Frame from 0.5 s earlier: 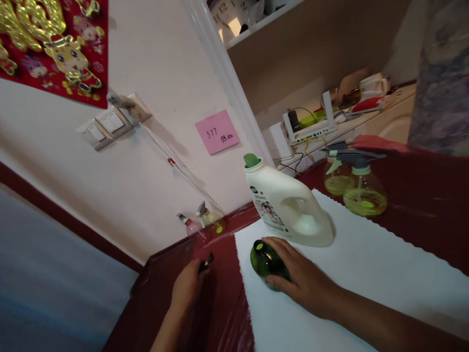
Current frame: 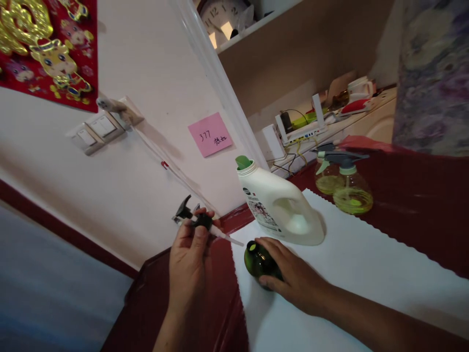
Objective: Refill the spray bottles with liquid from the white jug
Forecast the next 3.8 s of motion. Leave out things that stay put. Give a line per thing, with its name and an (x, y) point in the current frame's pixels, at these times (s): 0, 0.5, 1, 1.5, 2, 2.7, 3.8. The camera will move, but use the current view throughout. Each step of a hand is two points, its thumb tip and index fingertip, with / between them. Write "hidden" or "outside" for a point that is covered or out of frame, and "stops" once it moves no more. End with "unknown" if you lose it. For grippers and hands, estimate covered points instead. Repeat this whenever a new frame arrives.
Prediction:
dark green round bottle: (260, 262) (259, 263) (260, 261) (261, 262) (262, 262) (260, 263) (335, 234)
black pump head with tube: (199, 220) (244, 238) (248, 240) (249, 240) (249, 240) (246, 240) (328, 200)
left hand: (202, 221)/(200, 213) (248, 241)/(245, 233) (254, 246)/(255, 238) (255, 244)/(250, 236) (256, 247)/(248, 238) (252, 245)/(248, 236) (215, 237)/(220, 233)
right hand: (264, 277)/(255, 240) (265, 278)/(255, 238) (265, 278)/(253, 237) (265, 278)/(254, 238) (267, 277)/(255, 239) (265, 277)/(255, 238) (335, 259)/(330, 204)

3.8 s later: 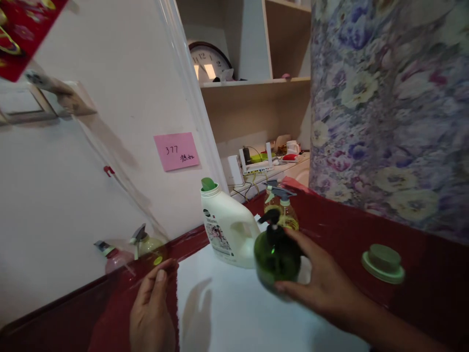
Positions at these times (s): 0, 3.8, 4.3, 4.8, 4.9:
dark green round bottle: (277, 258) (320, 238) stops
black pump head with tube: (273, 227) hidden (318, 211) stops
clear yellow spray bottle: (152, 252) (156, 251) (190, 296) (235, 347) (236, 347)
grey trigger spray head with tube: (138, 236) (137, 237) (131, 287) (187, 322) (176, 326)
left hand: (164, 269)/(169, 263) (162, 248)/(146, 246) (184, 305)/(171, 284) unknown

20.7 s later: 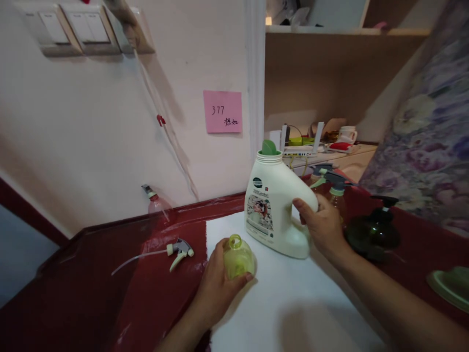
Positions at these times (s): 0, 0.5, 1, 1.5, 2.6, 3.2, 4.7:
grey trigger spray head with tube: (181, 250) (181, 250) (181, 250) (181, 250) (185, 184) (221, 226) (229, 235)
left hand: (247, 272)/(230, 240) (250, 274)/(230, 237) (232, 293)/(223, 236) (175, 252)/(183, 243) (213, 190)/(197, 175) (235, 229)/(225, 225) (245, 250)/(237, 234)
right hand: (294, 198)/(301, 205) (297, 216)/(304, 200) (237, 271)/(237, 237) (237, 279)/(238, 237) (236, 280)/(236, 237) (236, 282)/(237, 236) (238, 233)/(231, 232)

